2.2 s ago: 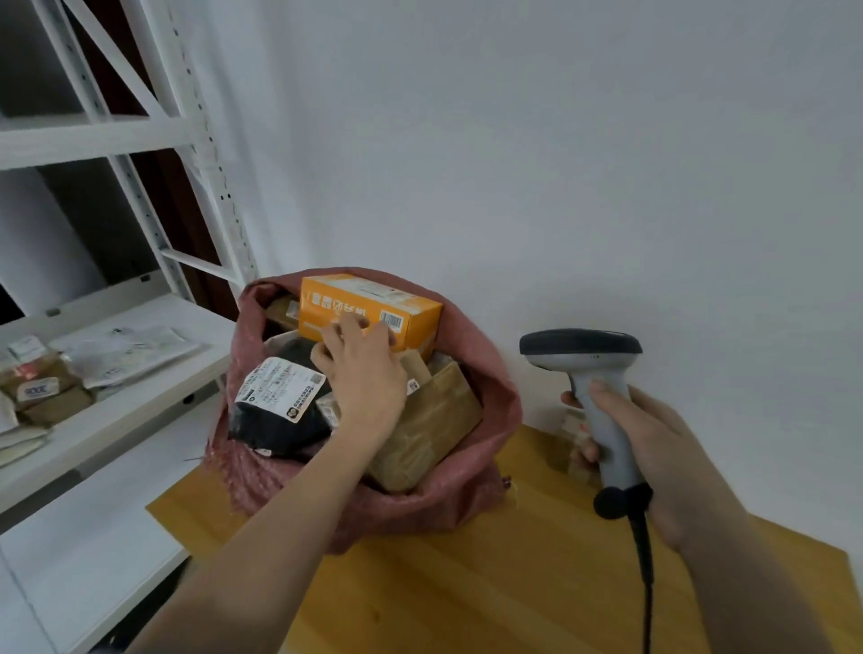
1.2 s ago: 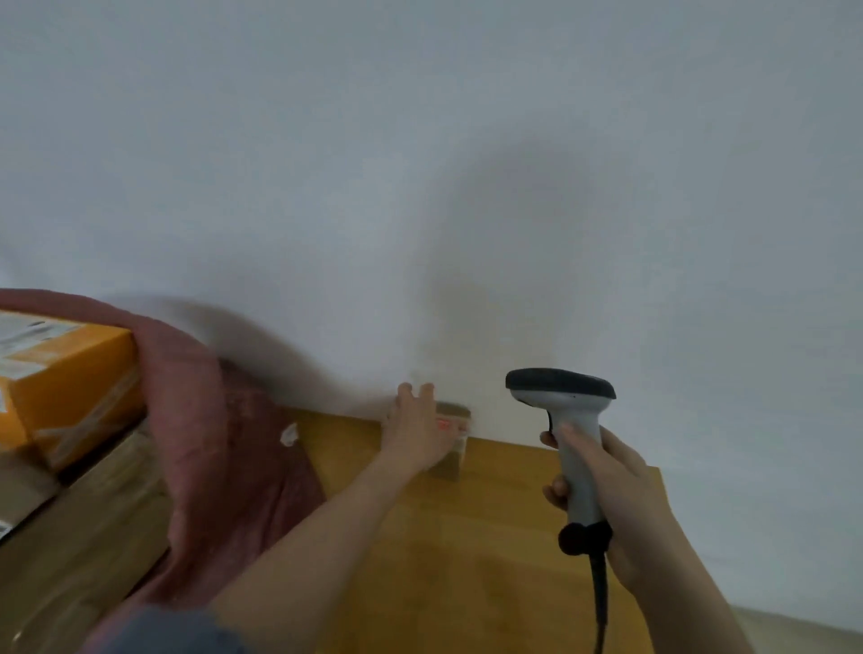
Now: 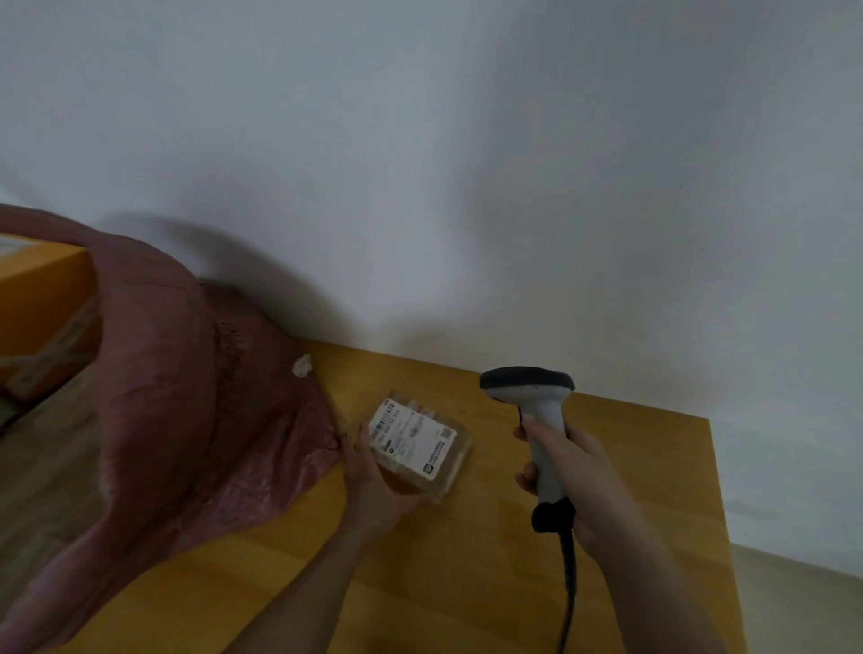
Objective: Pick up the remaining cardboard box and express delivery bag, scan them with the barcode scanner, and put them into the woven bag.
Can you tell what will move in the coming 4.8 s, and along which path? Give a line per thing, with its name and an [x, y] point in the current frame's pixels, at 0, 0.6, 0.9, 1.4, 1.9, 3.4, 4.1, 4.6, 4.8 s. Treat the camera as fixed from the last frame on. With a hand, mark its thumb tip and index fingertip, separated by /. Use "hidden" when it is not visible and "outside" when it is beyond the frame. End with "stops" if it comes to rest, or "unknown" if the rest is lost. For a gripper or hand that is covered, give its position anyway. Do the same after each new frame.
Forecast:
gray barcode scanner: [539, 415] [454, 436] [461, 481] [421, 628] outside hidden hidden hidden outside
small cardboard box with red tape: [415, 444] [406, 458] [411, 510] [357, 592] [237, 583] [200, 534] outside outside outside
left hand: [448, 496]/[364, 419] [400, 490]/[356, 454] [403, 527]/[395, 520] outside/[295, 625] outside outside outside outside outside
right hand: [519, 412]/[513, 423] [435, 453]/[448, 426] [435, 524]/[456, 484] outside/[414, 619] outside unknown

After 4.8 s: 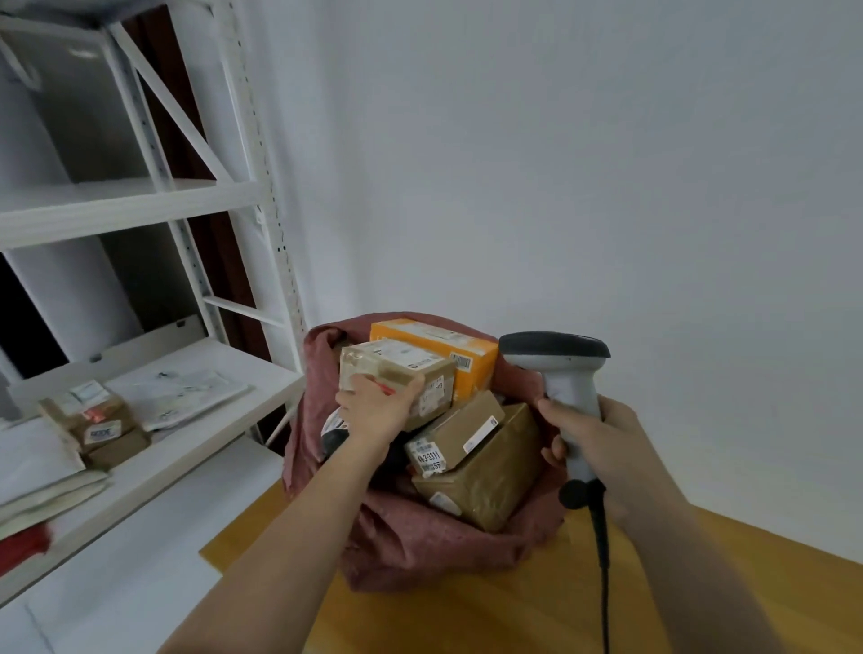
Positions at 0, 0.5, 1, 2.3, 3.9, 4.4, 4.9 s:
gray barcode scanner: [566, 386] [596, 391] [829, 523] outside hidden hidden hidden
red woven bag: [418, 472] [418, 472] [418, 472] [418, 472] [430, 460] [432, 456] [427, 392]
left hand: [422, 371]/[359, 378] [447, 362]/[423, 347] [682, 463]/[687, 449] outside [329, 386]/[299, 386] [331, 366]/[332, 369] [312, 257]/[320, 262]
right hand: [535, 398]/[539, 409] [567, 409]/[571, 413] [797, 536]/[789, 531] outside [533, 398]/[528, 401] [533, 365]/[527, 377] [578, 294]/[570, 288]

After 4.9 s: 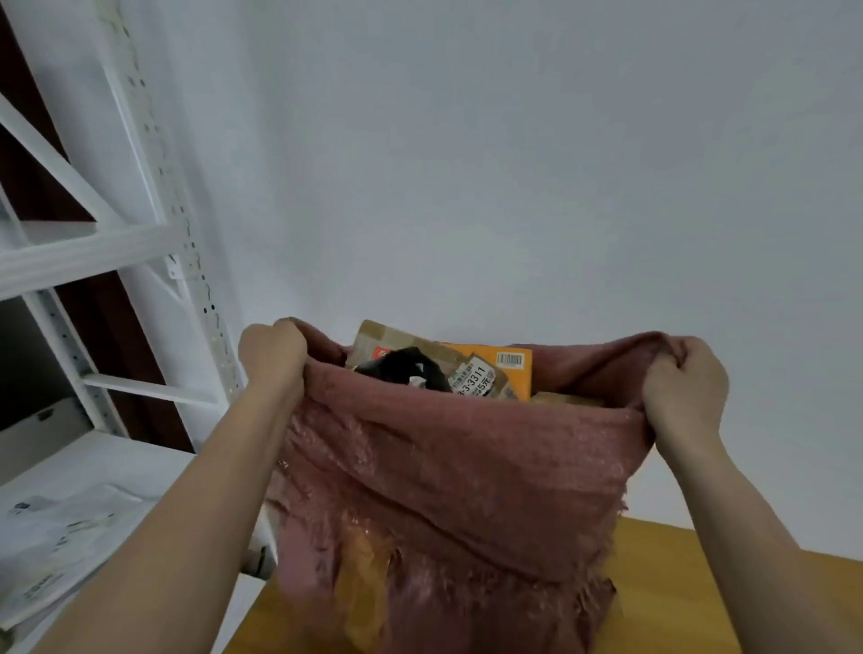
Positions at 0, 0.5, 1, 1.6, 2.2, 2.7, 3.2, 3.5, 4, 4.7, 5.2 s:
red woven bag: [458, 485] [468, 486] [468, 525] [455, 494] [463, 481] [457, 512] [455, 536] [452, 527] [457, 525] [470, 501] [469, 528]
left hand: [286, 331]/[295, 335] [297, 340]/[304, 362] [366, 377]/[324, 369] [318, 315]/[331, 316] [284, 331]/[297, 324] [323, 369]/[323, 381] [389, 439]/[282, 426] [420, 511]/[305, 448] [286, 597]/[301, 576] [317, 449]/[335, 408] [333, 533]/[357, 501]
right hand: [674, 355]/[654, 345] [635, 365]/[626, 378] [572, 422]/[621, 385] [578, 327]/[580, 354] [618, 314]/[605, 325] [551, 392]/[570, 394] [531, 429]/[611, 386] [523, 450]/[617, 414] [602, 604]/[606, 608] [674, 417]/[649, 387] [642, 469]/[621, 444]

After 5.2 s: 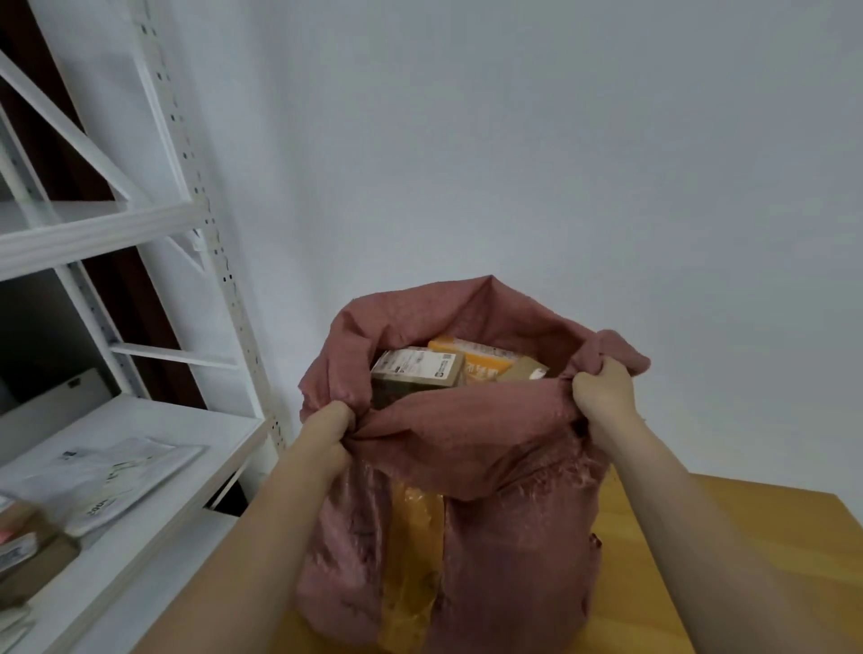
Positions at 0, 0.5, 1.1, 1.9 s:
red woven bag: [458, 465] [453, 458] [468, 482] [476, 491]
left hand: [345, 436]/[363, 416] [350, 416]/[358, 396] [379, 404]/[352, 377] [433, 465]/[404, 433]
right hand: [583, 384]/[569, 367] [556, 380]/[562, 320] [539, 395]/[595, 357] [573, 438]/[584, 397]

